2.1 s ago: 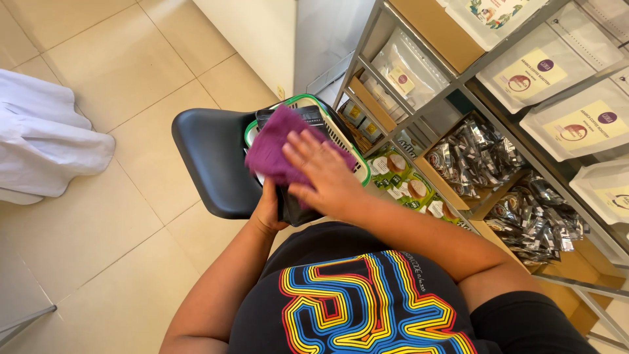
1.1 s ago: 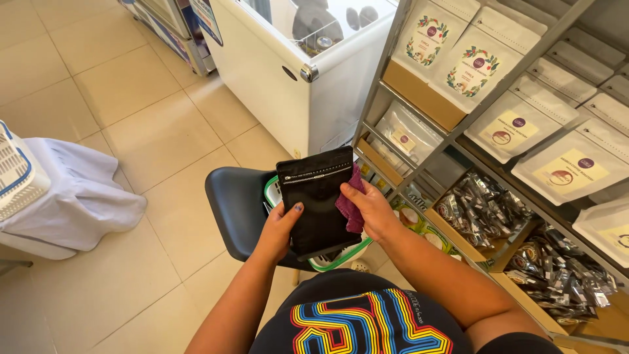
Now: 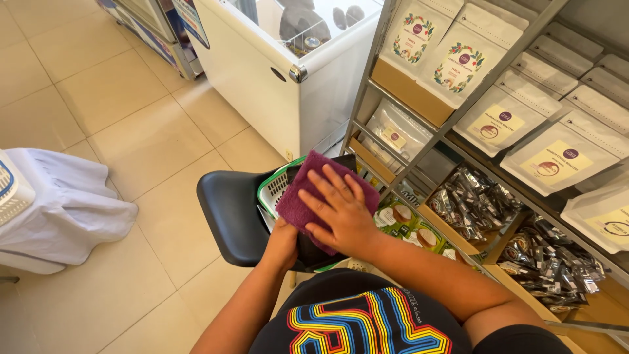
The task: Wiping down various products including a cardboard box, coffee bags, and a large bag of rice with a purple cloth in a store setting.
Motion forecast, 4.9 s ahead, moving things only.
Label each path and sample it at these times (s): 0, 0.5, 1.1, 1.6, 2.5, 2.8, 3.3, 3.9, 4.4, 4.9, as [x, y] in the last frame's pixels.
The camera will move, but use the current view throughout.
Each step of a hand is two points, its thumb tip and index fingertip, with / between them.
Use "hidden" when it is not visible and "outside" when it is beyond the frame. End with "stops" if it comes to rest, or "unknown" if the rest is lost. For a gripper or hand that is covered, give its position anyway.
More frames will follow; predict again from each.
purple cloth: [319, 197] [314, 204] [314, 194] [341, 203] [360, 202] [399, 225] [477, 300] outside outside outside
black Kape Adlai coffee pouch: [316, 214] [311, 210] [310, 214] [311, 211] [316, 225] [353, 238] [466, 263] outside outside outside
left hand: [302, 213]/[307, 198] [292, 214]/[295, 197] [291, 214]/[298, 200] [285, 204]/[296, 197] [305, 217]/[310, 213] [342, 226]/[346, 223] [454, 292]/[461, 276] outside outside outside
right hand: [307, 227]/[301, 194] [301, 230]/[292, 198] [303, 222]/[298, 188] [337, 201]/[328, 193] [361, 210]/[359, 195] [395, 229]/[397, 217] [463, 307]/[477, 283] outside outside outside

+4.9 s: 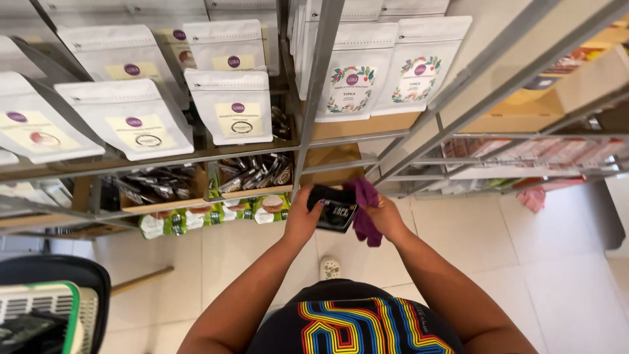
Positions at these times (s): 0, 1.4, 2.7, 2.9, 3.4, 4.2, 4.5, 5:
purple cloth: [366, 209] [349, 153] [114, 316] [86, 315] [20, 276] outside outside [7, 281]
black Kape Adlai coffee pouch: [333, 208] [321, 169] stops
black Kape Adlai coffee pouch: [33, 321] [33, 321] [33, 321] [33, 321] [48, 314] outside outside [10, 314]
left hand: [321, 204]/[317, 189] [338, 220]/[331, 210] [113, 328]/[87, 319] [81, 333]/[50, 328] [67, 303]/[53, 306] outside outside [42, 348]/[64, 303]
right hand: [360, 207]/[353, 198] [343, 144]/[343, 130] [101, 329]/[99, 320] [67, 319]/[68, 305] [3, 276]/[13, 269] outside outside outside/[5, 231]

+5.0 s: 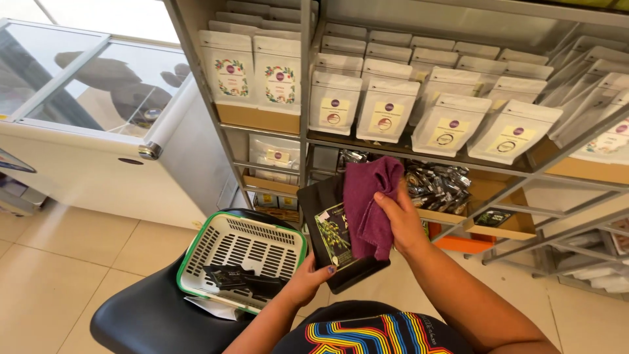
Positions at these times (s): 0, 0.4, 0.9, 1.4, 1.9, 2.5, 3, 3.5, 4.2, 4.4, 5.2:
purple cloth: [371, 206] [380, 222] [419, 229] [424, 247] [442, 230] [436, 223] [417, 220] [436, 259] [400, 251] [402, 243] [399, 232]
black Kape Adlai coffee pouch: [339, 234] [362, 225] [388, 226] [414, 231] [406, 217] [398, 246] [381, 225] [388, 219] [371, 215] [365, 218] [370, 229]
left hand: [332, 270]/[333, 247] [355, 258]/[357, 239] [388, 262]/[389, 248] [407, 268]/[408, 257] [392, 251]/[393, 236] [395, 279]/[399, 260] [385, 260]/[388, 246] [373, 248]/[376, 233] [364, 226]/[384, 223] [356, 226]/[374, 221] [368, 234]/[384, 228]
right hand: [379, 195]/[377, 175] [396, 203]/[399, 175] [426, 240]/[434, 205] [487, 234]/[494, 202] [432, 270]/[430, 233] [415, 252]/[413, 216] [411, 256]/[407, 220] [434, 240]/[418, 223] [412, 281]/[394, 250] [413, 259]/[396, 237] [393, 256]/[395, 216]

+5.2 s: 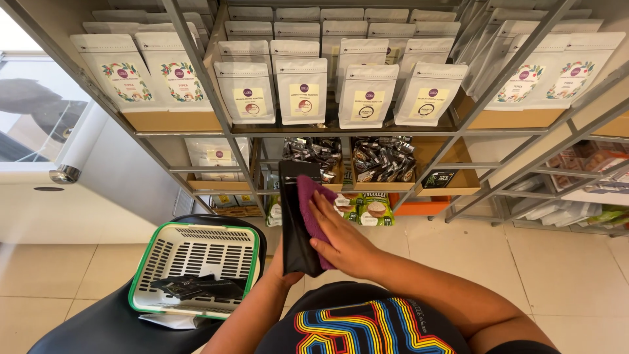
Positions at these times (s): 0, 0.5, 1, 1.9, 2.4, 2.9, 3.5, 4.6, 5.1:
purple cloth: [316, 216] [367, 221] [400, 198] [382, 172] [397, 168] [456, 172] [479, 186] [522, 158] [500, 163]
black Kape Adlai coffee pouch: [300, 216] [338, 211] [372, 213] [354, 181] [370, 175] [426, 178] [455, 192] [484, 162] [467, 172]
left hand: [298, 221]/[316, 213] [337, 224]/[316, 191] [342, 202]/[340, 197] [340, 177]/[338, 177] [358, 168]/[357, 166] [418, 173]/[416, 172] [445, 183]/[445, 180] [462, 183]/[461, 175] [450, 170]/[443, 161]
right hand: [312, 241]/[312, 201] [353, 207]/[350, 196] [390, 200]/[382, 188] [384, 169]/[375, 150] [398, 163]/[396, 158] [456, 169]/[455, 164] [484, 183]/[476, 177] [528, 159]/[526, 148] [503, 158]/[500, 150]

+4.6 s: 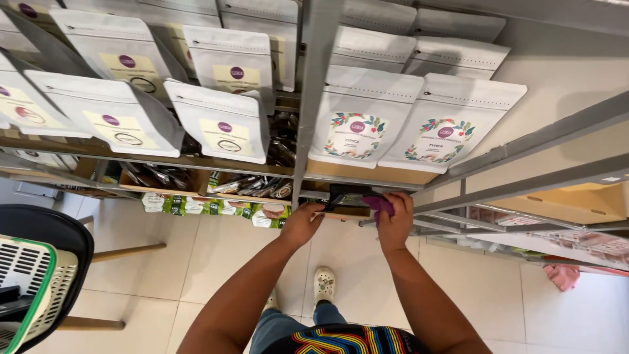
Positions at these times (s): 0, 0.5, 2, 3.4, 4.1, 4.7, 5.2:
purple cloth: [378, 206] [373, 197] hidden hidden hidden [358, 192] [303, 232]
black Kape Adlai coffee pouch: [344, 200] [345, 197] hidden hidden hidden [331, 188] [351, 194]
left hand: [320, 216]/[322, 206] [341, 186]/[338, 173] [340, 178]/[340, 162] [303, 201]/[303, 188] [329, 179]/[327, 168] [312, 195]/[309, 182] [271, 227]/[268, 215]
right hand: [386, 208]/[385, 196] [379, 192]/[378, 183] [403, 228]/[407, 217] [399, 219]/[405, 204] [367, 179]/[373, 160] [362, 199]/[362, 185] [311, 238]/[305, 227]

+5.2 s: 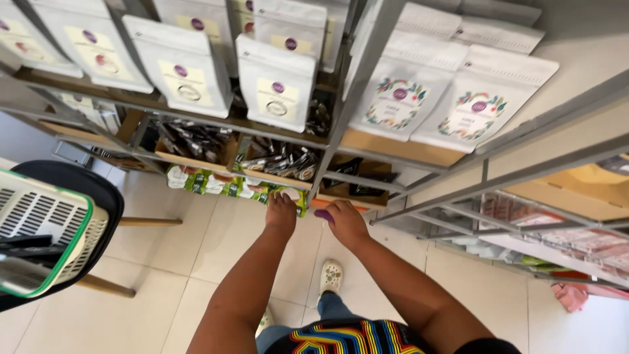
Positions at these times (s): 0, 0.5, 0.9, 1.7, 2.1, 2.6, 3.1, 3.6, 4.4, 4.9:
purple cloth: [323, 214] [221, 237] [174, 245] [74, 261] [110, 239] [33, 237] [93, 335] outside outside [249, 327]
black Kape Adlai coffee pouch: hidden [26, 264] [26, 264] [64, 256] [83, 238] outside outside outside [93, 295] [188, 339]
left hand: [289, 211]/[286, 199] [208, 239]/[209, 231] [168, 250]/[169, 241] [78, 236]/[57, 259] [94, 247]/[94, 241] outside outside outside [117, 277]/[148, 263] [237, 310]/[218, 261]
right hand: [331, 222]/[326, 210] [230, 242]/[224, 229] [183, 248]/[175, 237] [64, 254]/[75, 250] [109, 229]/[113, 229] [18, 253]/[44, 225] [72, 328]/[99, 303] outside outside [230, 326]/[248, 300]

